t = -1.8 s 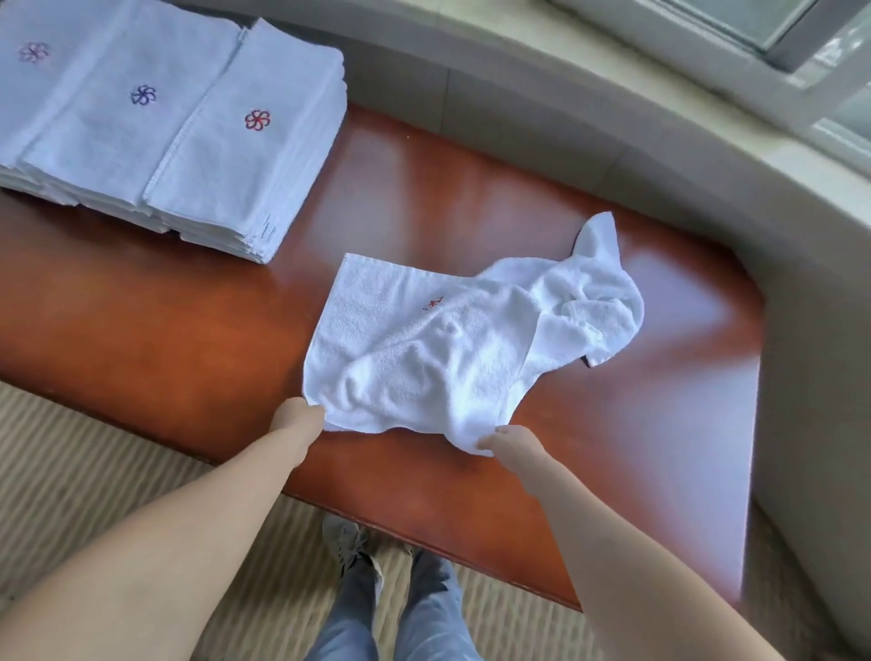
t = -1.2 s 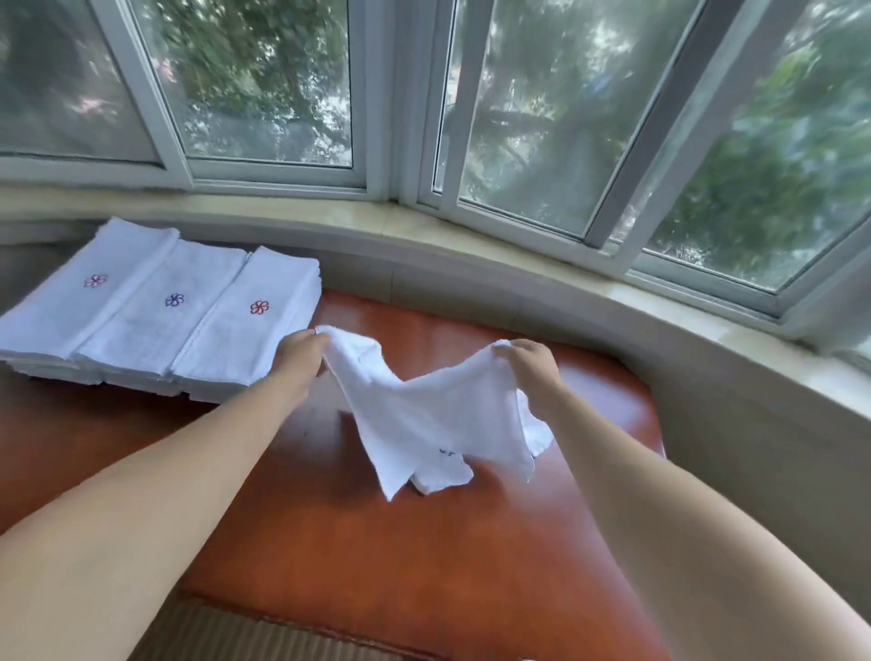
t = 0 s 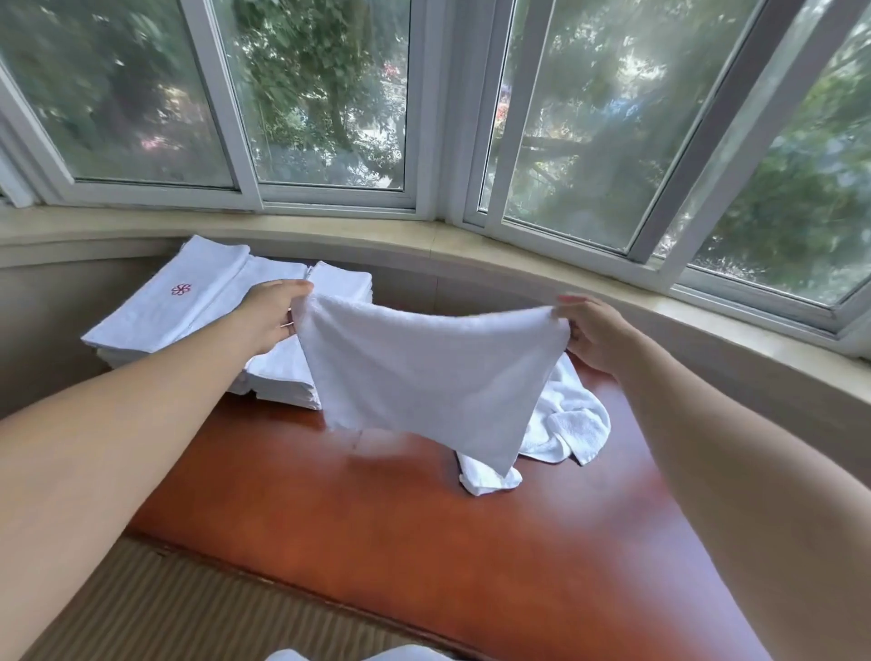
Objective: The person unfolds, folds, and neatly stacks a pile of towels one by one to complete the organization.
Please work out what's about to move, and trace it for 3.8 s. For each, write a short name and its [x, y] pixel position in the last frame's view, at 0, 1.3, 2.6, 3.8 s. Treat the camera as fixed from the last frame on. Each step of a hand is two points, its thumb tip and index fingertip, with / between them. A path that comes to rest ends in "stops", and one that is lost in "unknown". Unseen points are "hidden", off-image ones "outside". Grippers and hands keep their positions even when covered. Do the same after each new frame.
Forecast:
white towel with red flower: [429, 375] [408, 483] [415, 461] [415, 465]
left hand: [316, 290]/[315, 287] [271, 446]/[272, 441] [328, 534]/[324, 528] [337, 546]/[323, 550]
right hand: [546, 323]/[544, 306] [546, 445]/[559, 443] [507, 528]/[512, 530] [504, 531]/[506, 534]

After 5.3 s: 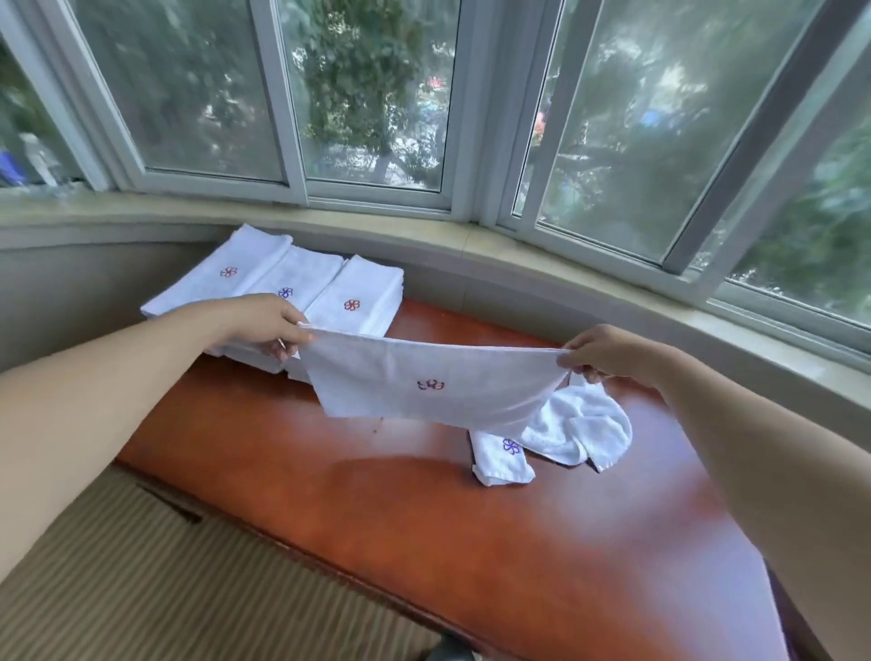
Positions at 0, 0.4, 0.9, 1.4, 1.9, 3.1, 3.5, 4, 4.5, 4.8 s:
white towel with red flower: [430, 382] [397, 409] [379, 410] [382, 507] [382, 482] [381, 484] [381, 483] [375, 471] [417, 487] [393, 451]
left hand: [313, 341]/[298, 351] [289, 322]/[287, 324] [281, 417]/[284, 422] [276, 526]/[277, 530] [289, 460]/[291, 469] [362, 489]/[361, 460] [348, 490]/[344, 462] [422, 459]/[425, 442] [452, 432]/[452, 436] [424, 400]/[427, 395]
right hand: [565, 365]/[573, 375] [527, 343]/[530, 360] [505, 425]/[503, 435] [499, 520]/[502, 529] [466, 441]/[464, 447] [408, 482]/[409, 455] [429, 476]/[431, 450] [474, 494]/[486, 497] [467, 492]/[472, 497] [467, 446]/[465, 443]

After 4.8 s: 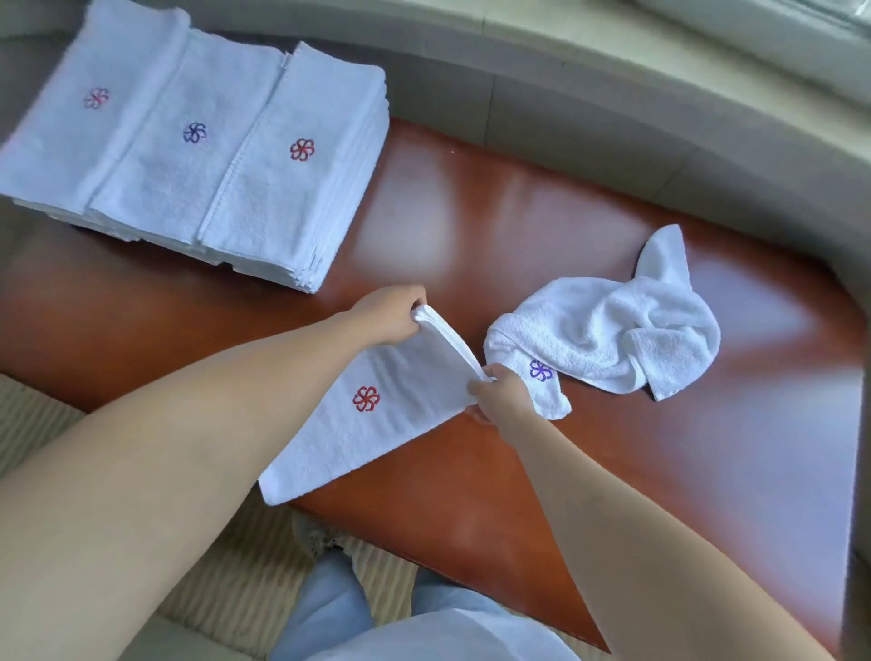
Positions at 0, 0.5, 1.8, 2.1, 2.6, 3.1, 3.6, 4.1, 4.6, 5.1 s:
white towel with red flower: [370, 402] [244, 365] [151, 127] [200, 118] [277, 141] [307, 176] [286, 153] stops
left hand: [413, 324]/[418, 316] [160, 267]/[181, 262] outside outside outside [269, 87]/[284, 75] [225, 205]/[247, 176] [182, 291]/[204, 255] [162, 331]/[183, 282] [221, 419]/[251, 367]
right hand: [475, 390]/[472, 382] [282, 298]/[268, 293] outside outside [314, 10]/[316, 5] [334, 119]/[359, 97] [284, 223]/[306, 187] [245, 315]/[279, 290] [218, 349]/[261, 311] [249, 445]/[302, 409]

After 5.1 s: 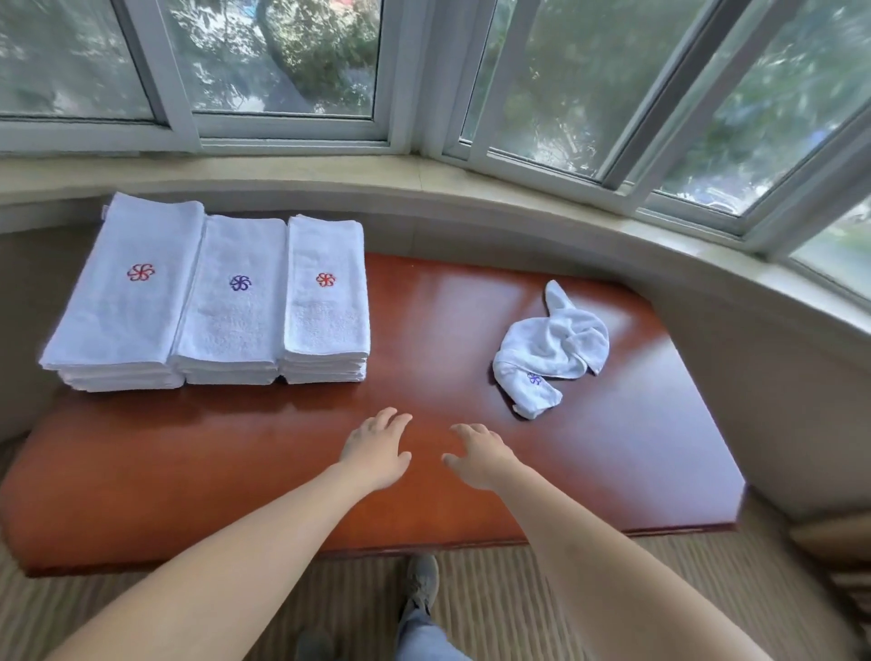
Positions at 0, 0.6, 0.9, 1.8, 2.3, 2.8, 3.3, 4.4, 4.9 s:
white towel with purple flower: [551, 346] [551, 346] [551, 346] [557, 343] [593, 373] [516, 384] [477, 418] [510, 403] [516, 409]
left hand: [408, 452]/[405, 414] [518, 413]/[510, 386] [556, 399]/[543, 380] [536, 372]/[536, 369] [599, 398]/[582, 392] [459, 391]/[452, 386] [444, 433]/[440, 442] [436, 422]/[431, 421] [444, 427]/[440, 433]
right hand: [444, 454]/[453, 426] [554, 425]/[548, 409] [593, 410]/[586, 405] [589, 375]/[598, 378] [620, 351]/[628, 361] [545, 407]/[534, 407] [530, 419]/[520, 415] [603, 390]/[603, 391] [562, 374]/[577, 393]

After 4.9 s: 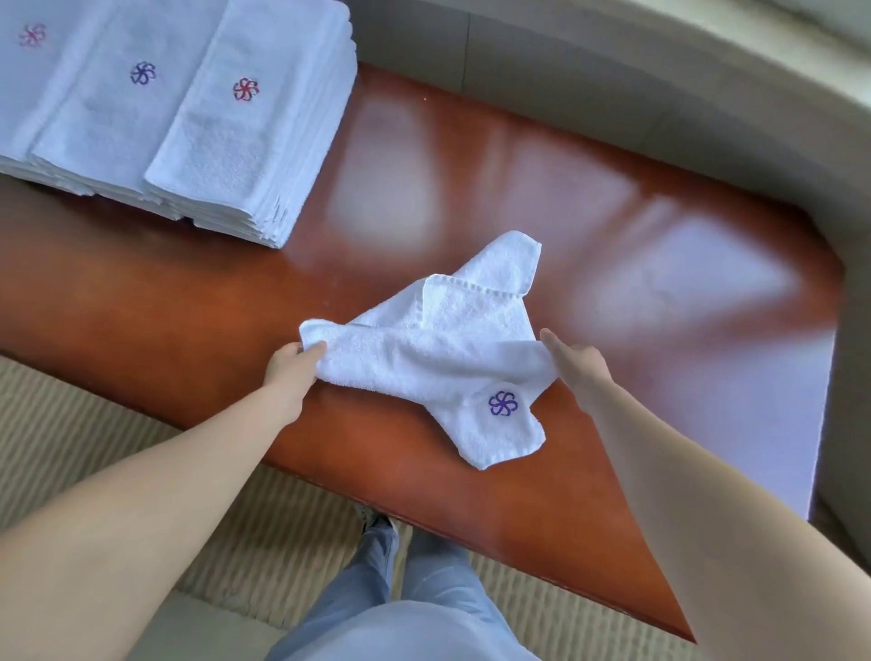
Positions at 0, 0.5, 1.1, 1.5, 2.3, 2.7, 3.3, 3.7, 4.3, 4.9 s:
white towel with purple flower: [456, 354] [452, 354] [448, 343] [448, 231] [431, 270] [443, 276] [446, 344] [429, 302] stops
left hand: [323, 344]/[322, 349] [325, 367]/[327, 375] [281, 271]/[287, 274] [158, 110]/[158, 126] [166, 148]/[175, 115] [209, 255]/[210, 249] [289, 230]/[272, 176] [329, 381]/[324, 354] [320, 355]/[311, 348] [321, 350]/[314, 356]
right hand: [545, 333]/[557, 368] [532, 384]/[532, 387] [608, 295]/[607, 293] [790, 191]/[810, 195] [716, 237]/[696, 198] [705, 278]/[682, 267] [639, 282]/[674, 215] [531, 416]/[531, 396] [529, 384]/[535, 384] [535, 383]/[538, 384]

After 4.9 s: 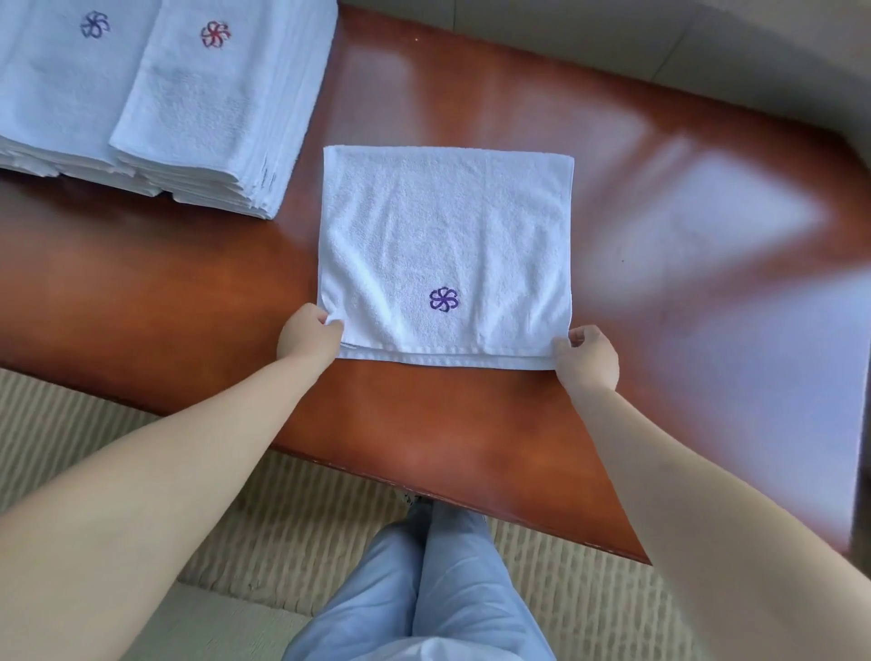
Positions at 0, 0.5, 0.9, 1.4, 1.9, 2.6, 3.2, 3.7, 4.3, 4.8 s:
white towel with purple flower: [445, 256] [440, 268] [441, 269] [443, 261] [489, 257] [487, 326] [485, 305] [481, 325] [477, 322] [475, 316]
left hand: [329, 326]/[323, 332] [322, 354]/[313, 358] [323, 356]/[315, 356] [291, 313]/[291, 292] [224, 165]/[198, 184] [330, 209]/[330, 198] [345, 258]/[344, 266] [362, 353]/[346, 372] [440, 327]/[429, 296] [415, 326]/[415, 288]
right hand: [565, 342]/[567, 344] [560, 367]/[563, 368] [545, 364]/[552, 363] [599, 330]/[608, 307] [824, 191]/[858, 224] [670, 227]/[662, 237] [625, 283]/[627, 296] [607, 368]/[596, 369] [507, 330]/[509, 304] [536, 317]/[545, 282]

